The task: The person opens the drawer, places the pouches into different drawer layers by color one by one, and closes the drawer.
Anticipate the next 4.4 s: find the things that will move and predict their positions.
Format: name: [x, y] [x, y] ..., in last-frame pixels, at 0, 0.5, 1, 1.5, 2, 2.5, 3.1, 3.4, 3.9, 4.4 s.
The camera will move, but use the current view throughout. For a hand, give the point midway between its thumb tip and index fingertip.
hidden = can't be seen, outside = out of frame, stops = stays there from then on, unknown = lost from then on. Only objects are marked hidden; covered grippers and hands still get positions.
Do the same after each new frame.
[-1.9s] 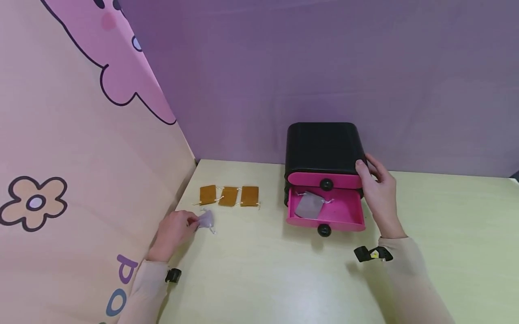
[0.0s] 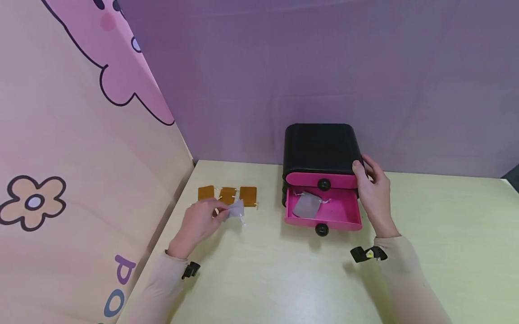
gray drawstring pouch: [236, 210] [249, 204] [264, 204] [279, 203] [292, 201] [301, 202] [309, 200] stops
left hand: [240, 211] [253, 206] [268, 206] [281, 204] [293, 204] [300, 203] [309, 201] stops

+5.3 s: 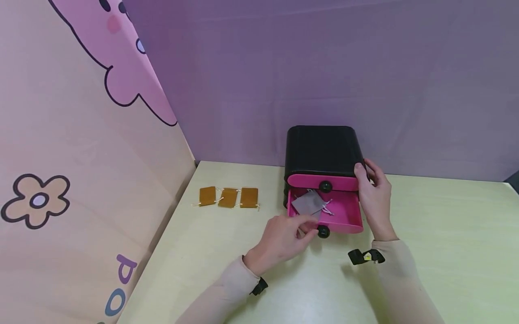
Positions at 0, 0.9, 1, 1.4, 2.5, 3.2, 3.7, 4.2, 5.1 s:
pink drawer with black knob: [325, 212] [324, 212] [324, 210] [325, 209] [324, 205] [324, 202] [324, 202] [323, 201] [322, 197]
left hand: [325, 226] [332, 230] [332, 228] [333, 224] [334, 218] [333, 213] [332, 210] [332, 205] [332, 201]

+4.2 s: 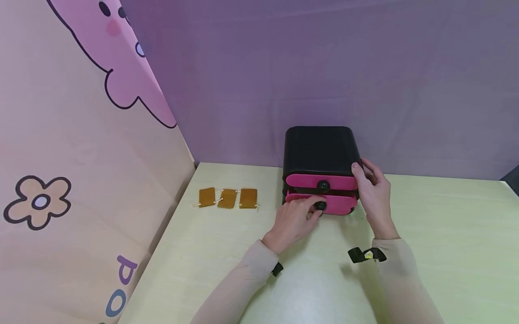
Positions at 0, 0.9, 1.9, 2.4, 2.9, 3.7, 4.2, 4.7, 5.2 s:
pink drawer with black knob: hidden [321, 209] [321, 209] [320, 209] [319, 209] [320, 213] [320, 215] [320, 218] [320, 220]
left hand: [330, 204] [330, 200] [322, 210] [325, 213] [326, 212] [326, 217] [326, 221] [327, 228] [327, 232]

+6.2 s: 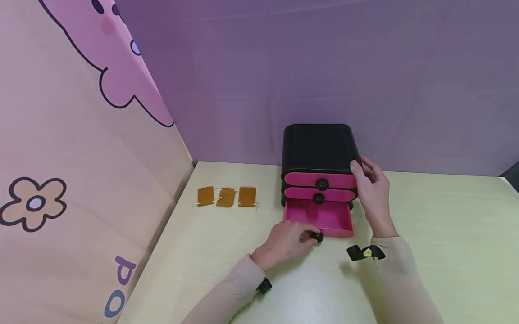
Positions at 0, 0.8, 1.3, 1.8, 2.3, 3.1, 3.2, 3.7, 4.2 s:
left hand: [325, 235] [304, 231] [291, 224] [292, 224] [282, 215] [263, 201] [261, 200] [261, 199] [260, 205]

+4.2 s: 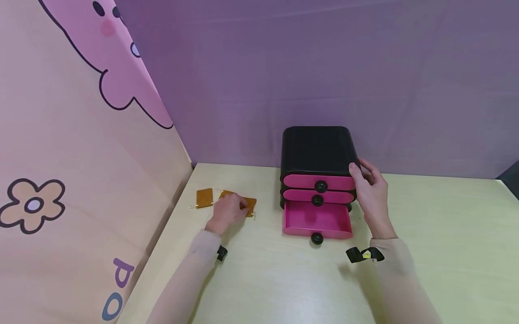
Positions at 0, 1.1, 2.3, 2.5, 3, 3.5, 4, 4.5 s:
brown drawstring pouch: [249, 207] [249, 210] [266, 213] [270, 214] [279, 213] [288, 214] [298, 215] [303, 216]
left hand: [259, 207] [257, 208] [273, 209] [278, 210] [285, 209] [295, 211] [304, 211] [309, 212]

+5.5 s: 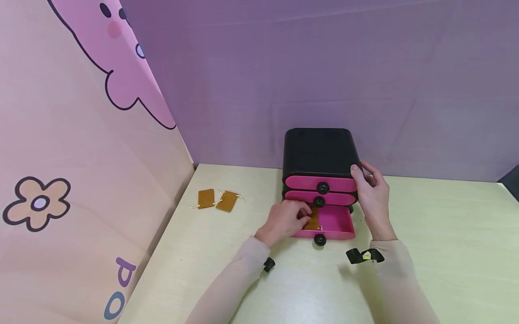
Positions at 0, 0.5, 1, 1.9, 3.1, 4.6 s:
brown drawstring pouch: [227, 202] [227, 202] [227, 202] [227, 202] [233, 208] [254, 209]
left hand: [318, 215] [313, 216] [309, 216] [274, 209] [244, 212] [263, 209]

